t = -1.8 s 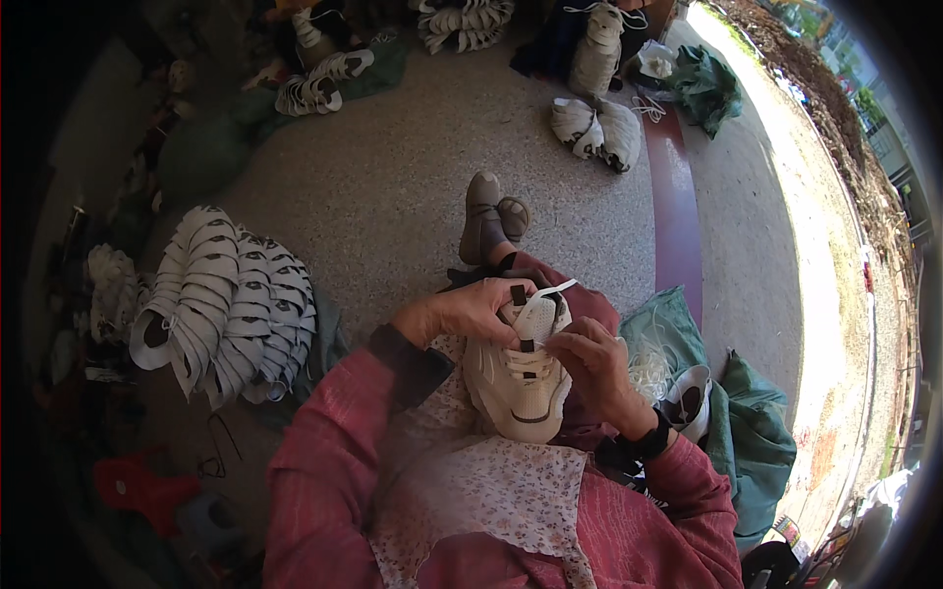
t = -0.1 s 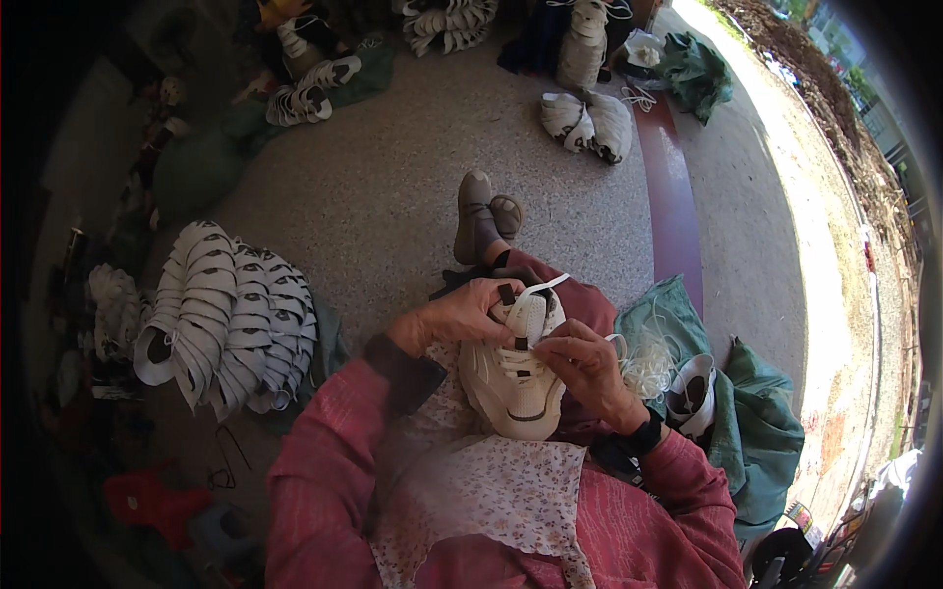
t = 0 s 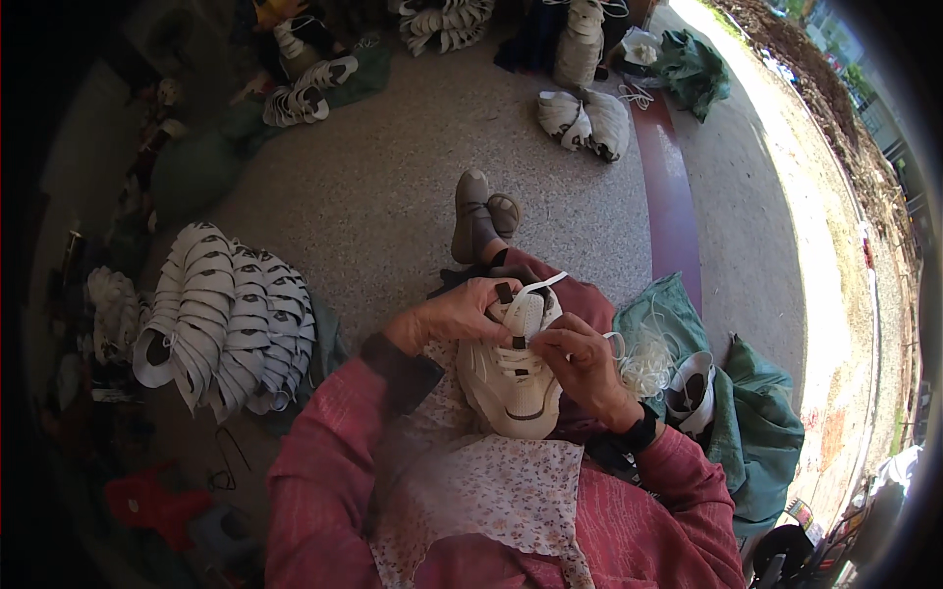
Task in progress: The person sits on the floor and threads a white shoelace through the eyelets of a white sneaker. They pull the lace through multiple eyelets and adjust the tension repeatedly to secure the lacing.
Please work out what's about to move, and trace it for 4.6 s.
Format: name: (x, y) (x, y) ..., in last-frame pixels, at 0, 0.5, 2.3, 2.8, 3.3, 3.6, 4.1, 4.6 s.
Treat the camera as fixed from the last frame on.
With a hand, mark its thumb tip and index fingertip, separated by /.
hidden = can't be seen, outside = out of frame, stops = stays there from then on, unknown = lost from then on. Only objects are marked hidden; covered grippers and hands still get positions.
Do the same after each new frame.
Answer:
white sneaker: (514, 364) (512, 364) (507, 368) (510, 365) (516, 359) (513, 363) (507, 363) (506, 397)
white shoelace: (528, 348) (520, 354) hidden (528, 321) (529, 300) (507, 306) (394, 354) (407, 533)
left hand: (515, 347)/(530, 314) (510, 344)/(528, 318) (534, 301)/(544, 279) (495, 297)/(503, 282) (533, 289)/(522, 283) (514, 263)/(523, 272) (296, 357)/(316, 357) (343, 587)/outside

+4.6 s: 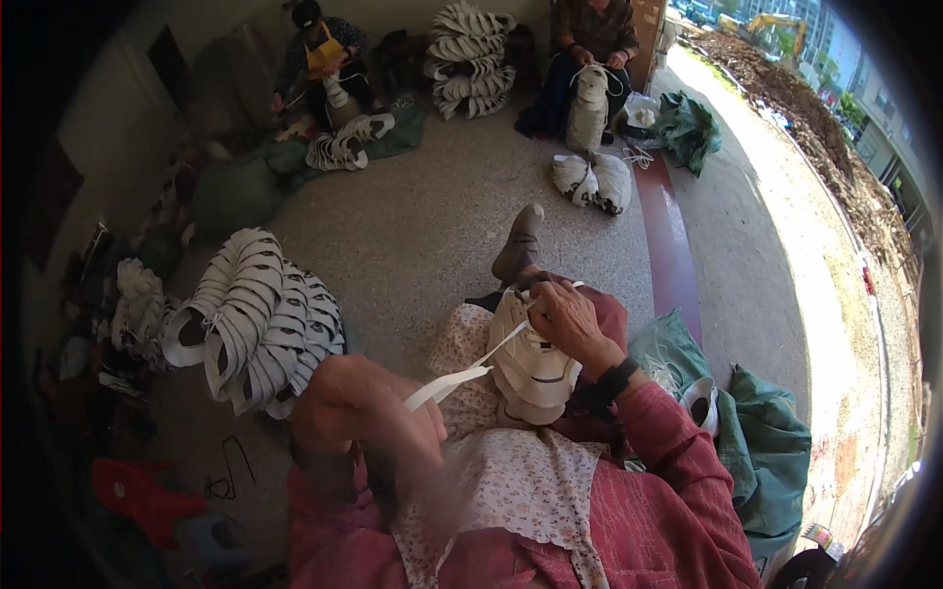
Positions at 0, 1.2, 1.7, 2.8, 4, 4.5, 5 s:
white sneaker: (533, 358) (550, 302) (550, 302) (550, 302) (546, 330) stops
white shoelace: (474, 370) (497, 295) (505, 315) (511, 317) (572, 346) (561, 358) (550, 355)
left hand: (398, 443)/(415, 445) (170, 266)/(171, 203) (374, 253)/(378, 256) (508, 356)/(512, 346) (536, 321)/(533, 315) (544, 327)/(538, 324) (533, 321)/(536, 284)
right hand: (535, 312)/(540, 295) (606, 321)/(611, 318) (588, 335)/(578, 321) (433, 256)/(421, 246) (605, 360)/(613, 374) (577, 386)/(586, 399) (595, 362)/(593, 372)

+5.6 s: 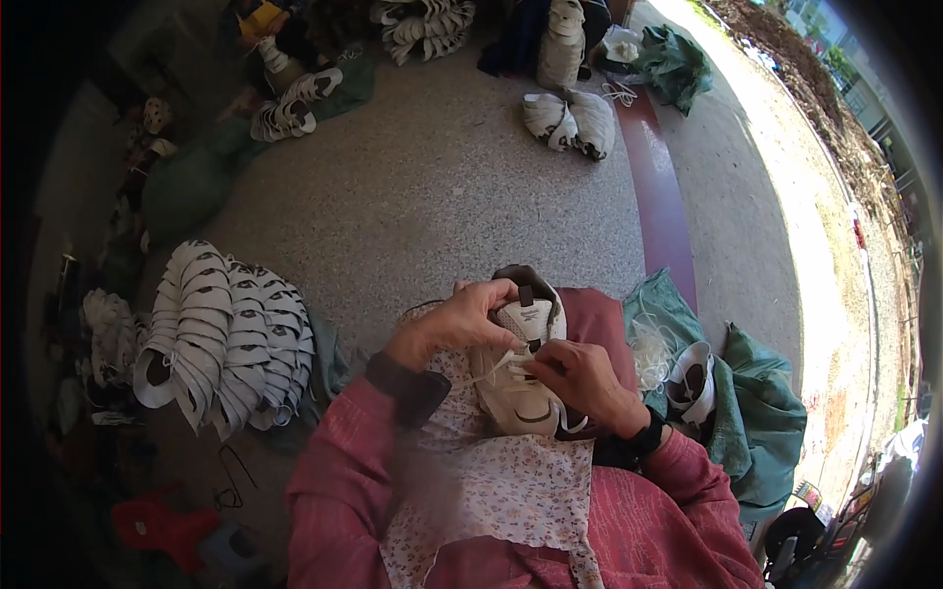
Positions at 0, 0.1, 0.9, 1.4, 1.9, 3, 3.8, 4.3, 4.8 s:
white shoelace: (522, 367) (521, 366) (535, 366) (550, 334) (595, 338) (549, 332) (537, 356) (559, 334) (525, 344)
left hand: (524, 346)/(532, 307) (524, 345)/(530, 307) (522, 345)/(528, 320) (520, 322)/(520, 318) (524, 310)/(521, 312) (515, 352)/(508, 346) (511, 356)/(513, 338) (505, 335)/(510, 334) (334, 364)/(355, 358)
right hand: (531, 370)/(540, 365) (529, 372)/(537, 368) (555, 354)/(555, 343) (645, 294)/(636, 294) (749, 309)/(750, 316) (595, 291)/(571, 296) (619, 301)/(601, 308) (697, 300)/(679, 295) (708, 343)/(703, 334)

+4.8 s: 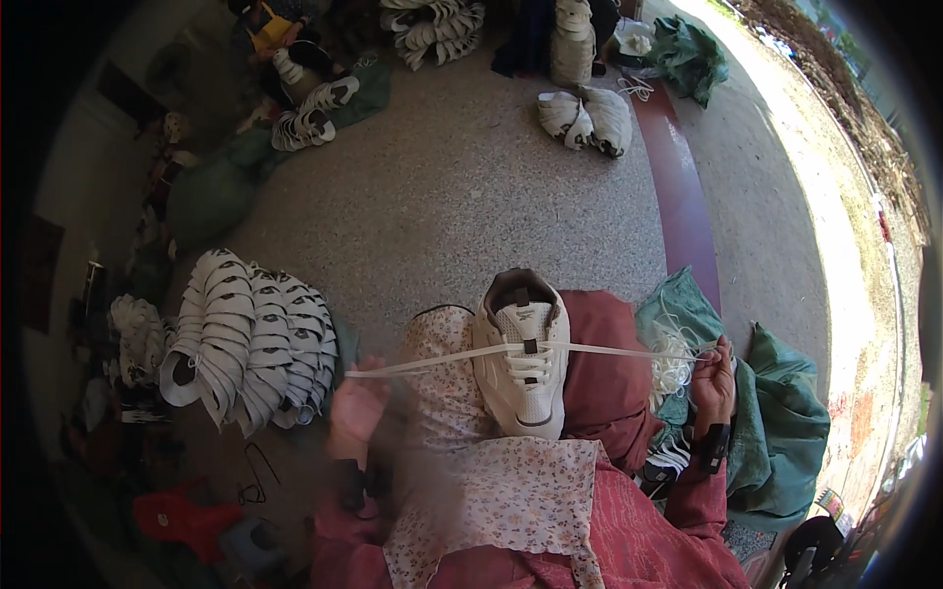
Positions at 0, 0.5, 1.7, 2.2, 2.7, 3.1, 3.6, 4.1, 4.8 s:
white shoelace: (533, 348) (537, 345) (551, 345) (552, 343) (563, 348) (563, 344) (471, 300) (503, 327) (509, 343)
left hand: (348, 365)/(368, 360) (421, 391)/(420, 371) (537, 335)/(544, 332) (542, 336)/(542, 331) (544, 341)/(542, 334) (541, 338)/(538, 333) (314, 242)/(309, 245) (429, 297)/(425, 276) (521, 303)/(514, 303)
right hand: (727, 347)/(721, 337) (729, 337)/(724, 338) (573, 340)/(567, 342) (568, 344)/(564, 342) (568, 336)/(556, 298) (559, 339)/(556, 311) (558, 335)/(553, 312) (562, 322)/(556, 312) (561, 313)/(559, 310)

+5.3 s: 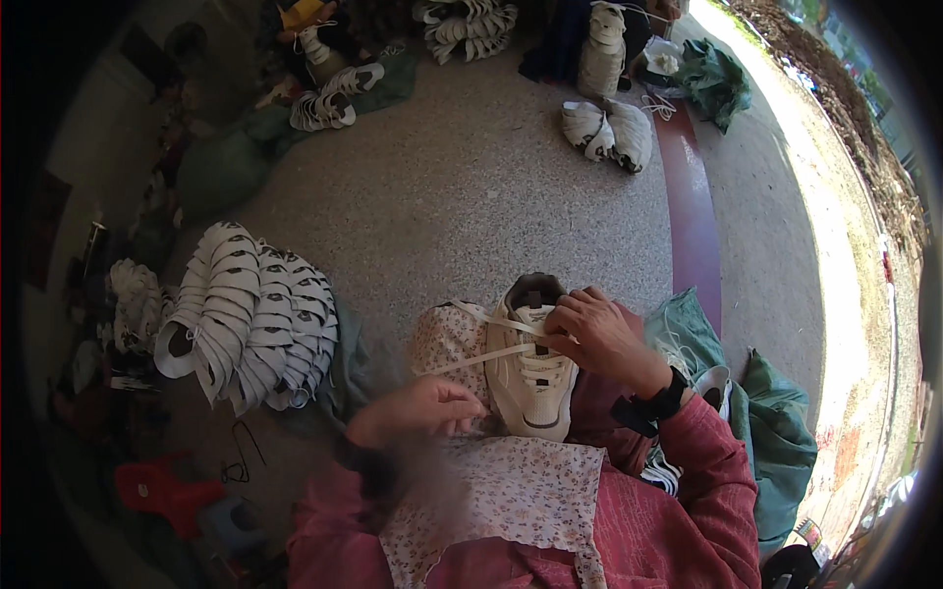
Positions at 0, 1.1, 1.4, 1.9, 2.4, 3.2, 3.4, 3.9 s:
white shoelace: (501, 352) (500, 349) (499, 353) (479, 356) (524, 349) (541, 362) (532, 350) (507, 350)
left hand: (473, 398)/(480, 395) (302, 341)/(320, 343) (270, 353)/(277, 342) (307, 340)/(324, 341) (508, 347)/(503, 353) (524, 338)/(514, 337) (516, 333)/(522, 314) (512, 349)/(514, 334)
right hand: (553, 337)/(555, 328) (704, 352)/(695, 360) (668, 353)/(672, 353) (562, 349)/(574, 350) (560, 353)/(575, 358) (558, 354)/(572, 359) (561, 354)/(574, 357) (542, 340)/(537, 334)

